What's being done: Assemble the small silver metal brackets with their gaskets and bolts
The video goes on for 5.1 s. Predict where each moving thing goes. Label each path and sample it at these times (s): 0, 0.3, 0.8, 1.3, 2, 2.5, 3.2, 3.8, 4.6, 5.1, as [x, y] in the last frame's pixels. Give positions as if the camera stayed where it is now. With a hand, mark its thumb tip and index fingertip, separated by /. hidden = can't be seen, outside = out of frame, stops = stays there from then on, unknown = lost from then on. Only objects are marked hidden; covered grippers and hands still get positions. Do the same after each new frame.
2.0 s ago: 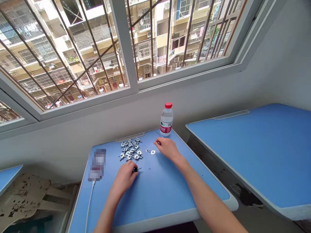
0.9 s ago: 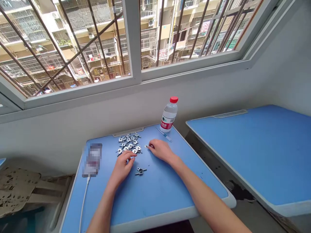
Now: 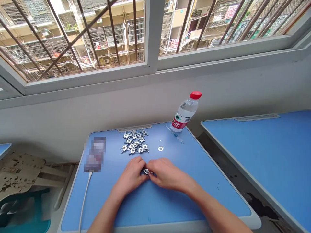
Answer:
flat silver gasket: [160, 149] [160, 149] [160, 149] [160, 149] [160, 149] [161, 149] [156, 159] [151, 169] [152, 164] [148, 164]
left hand: [144, 173]/[144, 174] [144, 173]/[144, 175] [144, 170]/[148, 173] [145, 169]/[150, 167] [146, 170]/[150, 169] [146, 170]/[150, 170] [142, 170]/[148, 169] [142, 170]/[148, 170] [140, 166]/[146, 164] [145, 161]/[145, 166]
right hand: [152, 173]/[153, 176] [154, 175]/[155, 180] [150, 173]/[155, 178] [159, 162]/[157, 163] [162, 147]/[160, 143] [162, 150]/[162, 149] unknown

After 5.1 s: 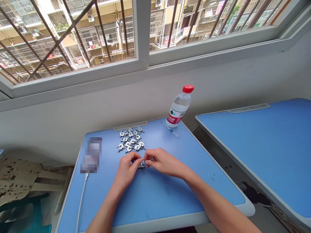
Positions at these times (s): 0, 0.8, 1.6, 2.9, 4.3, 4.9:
flat silver gasket: [143, 161] [142, 157] [146, 166] [144, 164] [143, 166] [143, 167]
small metal screwdriver: [153, 159] hidden hidden hidden [159, 157] [153, 165]
left hand: [141, 158]/[141, 163] [142, 160]/[143, 156] [141, 168]/[146, 167] [139, 166]/[141, 167] [139, 170]/[142, 172] [139, 170]/[142, 173]
right hand: [148, 162]/[148, 166] [145, 156]/[145, 162] [150, 164]/[148, 167] [150, 162]/[147, 165] [160, 157]/[157, 161] [158, 162]/[155, 167]

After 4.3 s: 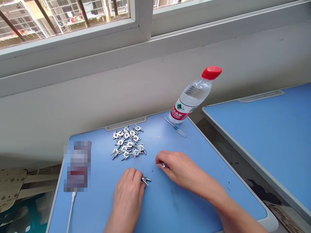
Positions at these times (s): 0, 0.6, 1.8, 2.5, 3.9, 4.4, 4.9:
metal bracket body: [144, 180] [145, 180] [148, 183] [150, 183] [145, 182] stops
silver ring piece with lever pin: [145, 183] [146, 183] [149, 186] [151, 186] [147, 184] stops
small metal screwdriver: [163, 165] [155, 173] [153, 190] hidden [156, 176] [151, 178] [148, 173]
left hand: [139, 182]/[142, 186] [138, 182]/[142, 186] [138, 186]/[144, 190] [145, 191]/[147, 184] [139, 184]/[144, 187] stops
right hand: [165, 165]/[161, 170] [161, 169]/[158, 176] [159, 179]/[154, 190] [144, 181]/[152, 183] [147, 157]/[153, 169] [144, 167]/[153, 176] [143, 173]/[141, 174]

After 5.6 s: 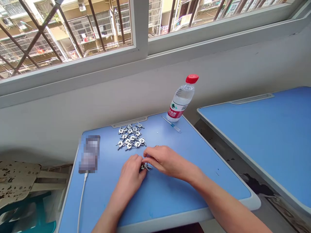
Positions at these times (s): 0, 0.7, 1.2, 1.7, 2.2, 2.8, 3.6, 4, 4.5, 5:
small metal screwdriver: [148, 159] [151, 158] [148, 147] [149, 147] hidden hidden [151, 155] [151, 156] hidden hidden
tiny bolt: hidden [140, 196] [140, 196] [141, 173] [142, 150] [140, 149] hidden hidden hidden hidden
left hand: [140, 168]/[143, 170] [140, 167]/[143, 168] [134, 176]/[138, 176] [132, 195]/[138, 204] [145, 146]/[138, 142] [140, 147]/[137, 142] [139, 165]/[142, 162] [139, 165]/[141, 163] [139, 164]/[141, 165] [138, 164]/[141, 166]
right hand: [144, 158]/[148, 162] [151, 150]/[149, 156] [151, 141]/[147, 143] [152, 140]/[147, 142] [144, 152]/[144, 154] [143, 149]/[143, 153] [147, 158]/[148, 162] [147, 158]/[148, 163] [146, 159]/[148, 164] [146, 160]/[149, 165]

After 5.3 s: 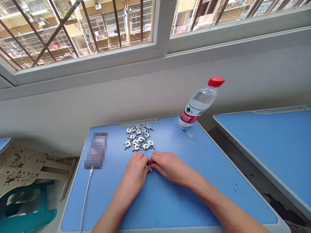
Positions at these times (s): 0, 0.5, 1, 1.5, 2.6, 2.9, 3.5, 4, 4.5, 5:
metal bracket body: [148, 166] [150, 166] [149, 165] [150, 166] [157, 174] [156, 174] [154, 172] stops
silver ring piece with lever pin: [150, 168] [150, 169] [150, 168] [150, 168] [158, 180] [157, 180] [155, 178] stops
flat silver gasket: [149, 165] [150, 165] [150, 166] [150, 166] [155, 171] [156, 173] [154, 171] stops
left hand: [145, 166]/[149, 169] [144, 166]/[149, 168] [145, 166]/[148, 169] [143, 166]/[148, 168] [149, 176]/[154, 180] [148, 176]/[154, 180] [147, 175]/[152, 178] stops
right hand: [153, 163]/[156, 169] [157, 153]/[151, 155] [155, 164]/[153, 169] [158, 160]/[154, 163] [167, 176]/[168, 181] [162, 161]/[161, 165] [158, 159]/[156, 163] [160, 170]/[162, 178] [159, 171]/[162, 178] [160, 171]/[159, 175]

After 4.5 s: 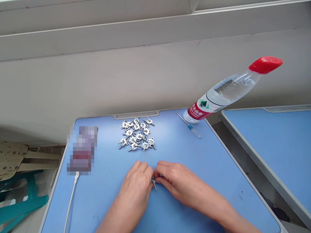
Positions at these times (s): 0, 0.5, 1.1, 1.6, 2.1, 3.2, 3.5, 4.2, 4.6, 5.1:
small metal screwdriver: hidden hidden [168, 165] [164, 174] [164, 174] [165, 178] [164, 177] [162, 177] [164, 179] [164, 180]
right hand: [160, 176]/[162, 186] [160, 177]/[159, 183] [165, 167]/[161, 176] [165, 170]/[163, 182] [163, 173]/[163, 185] [172, 179]/[153, 180] [169, 177]/[153, 177] [169, 180]/[157, 187] [170, 177]/[156, 181] [168, 180]/[158, 184]

